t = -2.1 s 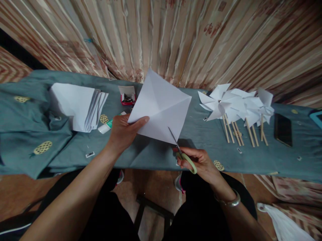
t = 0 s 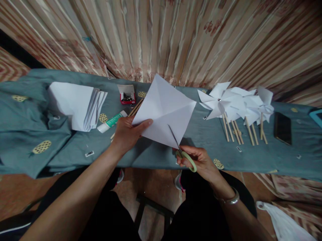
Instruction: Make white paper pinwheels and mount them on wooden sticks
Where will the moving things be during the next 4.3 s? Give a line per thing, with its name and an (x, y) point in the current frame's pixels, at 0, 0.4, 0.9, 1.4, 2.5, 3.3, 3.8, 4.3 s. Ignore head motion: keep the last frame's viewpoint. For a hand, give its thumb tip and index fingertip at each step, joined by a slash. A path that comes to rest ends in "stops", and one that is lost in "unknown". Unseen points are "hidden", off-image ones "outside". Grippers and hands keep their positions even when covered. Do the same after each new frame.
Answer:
white creased paper square: (163, 115) (163, 115) (164, 116) (165, 117) (166, 118) (167, 119) stops
left hand: (153, 121)/(150, 124) (153, 122)/(150, 125) (154, 123)/(151, 126) (155, 123)/(152, 125) (156, 124)/(152, 126) (157, 126)/(154, 127) (157, 126)/(155, 131) (158, 127)/(155, 131)
right hand: (180, 161)/(175, 156) (179, 161)/(175, 156) (180, 160)/(176, 158) (179, 160)/(176, 159) (179, 159)/(176, 158) (179, 159)/(178, 159) (179, 159)/(178, 160) (180, 159)/(180, 162)

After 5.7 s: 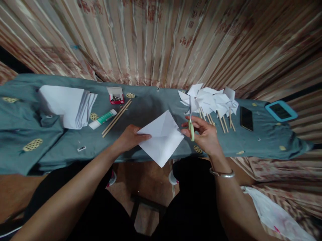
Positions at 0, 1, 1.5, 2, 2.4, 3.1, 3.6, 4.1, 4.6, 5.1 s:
white creased paper square: (162, 137) (168, 117) (157, 112) (152, 110) (150, 107) (143, 100) (138, 96) (142, 98) stops
green-handled scissors: (191, 122) (197, 110) (187, 108) (183, 109) (177, 112) (166, 121) (161, 138) (157, 138) stops
left hand: (151, 137)/(147, 140) (145, 121)/(153, 121) (164, 137)/(160, 130) (158, 126)/(154, 121) (155, 120)/(150, 114) (149, 112)/(145, 108) (145, 107)/(139, 101) (146, 109)/(139, 99) stops
right hand: (182, 132)/(185, 119) (184, 115)/(190, 117) (175, 111)/(179, 114) (171, 112)/(175, 113) (165, 116)/(168, 115) (159, 125)/(158, 123) (156, 145)/(153, 141) (154, 145)/(150, 144) stops

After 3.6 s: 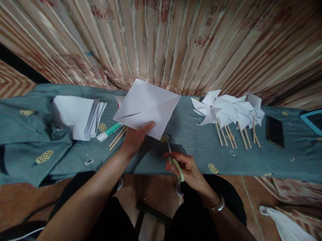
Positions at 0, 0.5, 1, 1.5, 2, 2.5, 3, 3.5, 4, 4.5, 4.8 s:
white creased paper square: (148, 109) (152, 111) (153, 110) (153, 111) (153, 111) (153, 111) (152, 110) (154, 112) (156, 114) stops
left hand: (155, 122)/(149, 113) (156, 124)/(149, 112) (157, 124)/(150, 113) (157, 124)/(149, 111) (157, 124)/(149, 112) (157, 124)/(149, 112) (155, 124)/(150, 114) (156, 127)/(152, 118) (157, 129)/(154, 122) stops

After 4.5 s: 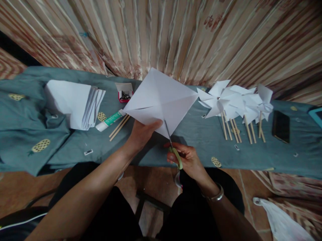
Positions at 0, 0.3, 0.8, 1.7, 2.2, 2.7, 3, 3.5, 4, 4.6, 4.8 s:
white creased paper square: (161, 104) (161, 104) (162, 106) (163, 109) (163, 109) (165, 111) stops
left hand: (163, 121)/(157, 113) (162, 121)/(158, 113) (163, 122)/(158, 114) (166, 125)/(161, 118) (166, 125)/(162, 118) (167, 128)/(163, 121) (168, 128)/(163, 121) (167, 128)/(163, 122) (167, 128)/(163, 122) stops
right hand: (165, 157)/(164, 149) (164, 157)/(164, 149) (165, 157)/(164, 148) (166, 153)/(163, 147) (166, 153)/(164, 149) (167, 152)/(172, 156) stops

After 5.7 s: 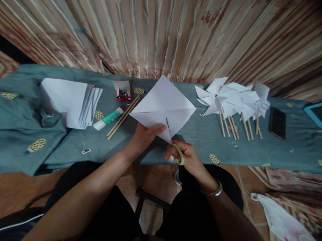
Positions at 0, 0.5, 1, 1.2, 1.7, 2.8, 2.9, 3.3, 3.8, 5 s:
white creased paper square: (164, 110) (156, 108) (172, 130) (178, 139) (180, 132) (162, 115) (158, 111) (156, 105) stops
green-handled scissors: (173, 143) (188, 148) (215, 125) (207, 129) (208, 130) (187, 135) (185, 139) (178, 151) stops
left hand: (166, 127)/(162, 121) (158, 123)/(154, 114) unknown
right hand: (168, 150)/(166, 153) (186, 156)/(180, 154) (205, 131)/(203, 128) (198, 137)/(197, 132) (196, 139)/(198, 134) (181, 139)/(177, 139) (182, 144)/(175, 143) (179, 162)/(169, 158) (178, 162)/(168, 159) (174, 162)/(169, 159)

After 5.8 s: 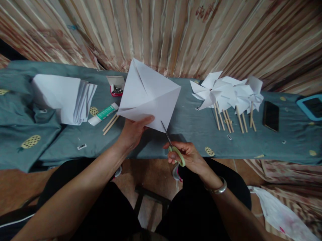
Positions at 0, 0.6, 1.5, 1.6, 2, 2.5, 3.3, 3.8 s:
white creased paper square: (150, 100) (150, 100) (153, 101) (154, 103) (155, 105) (155, 106) (157, 110) (158, 110)
left hand: (156, 117)/(149, 104) (155, 116)/(149, 104) (157, 118)/(149, 105) (158, 119)/(150, 107) (159, 122)/(153, 109) (159, 122)/(152, 109) (161, 125)/(155, 113) (162, 125)/(155, 113)

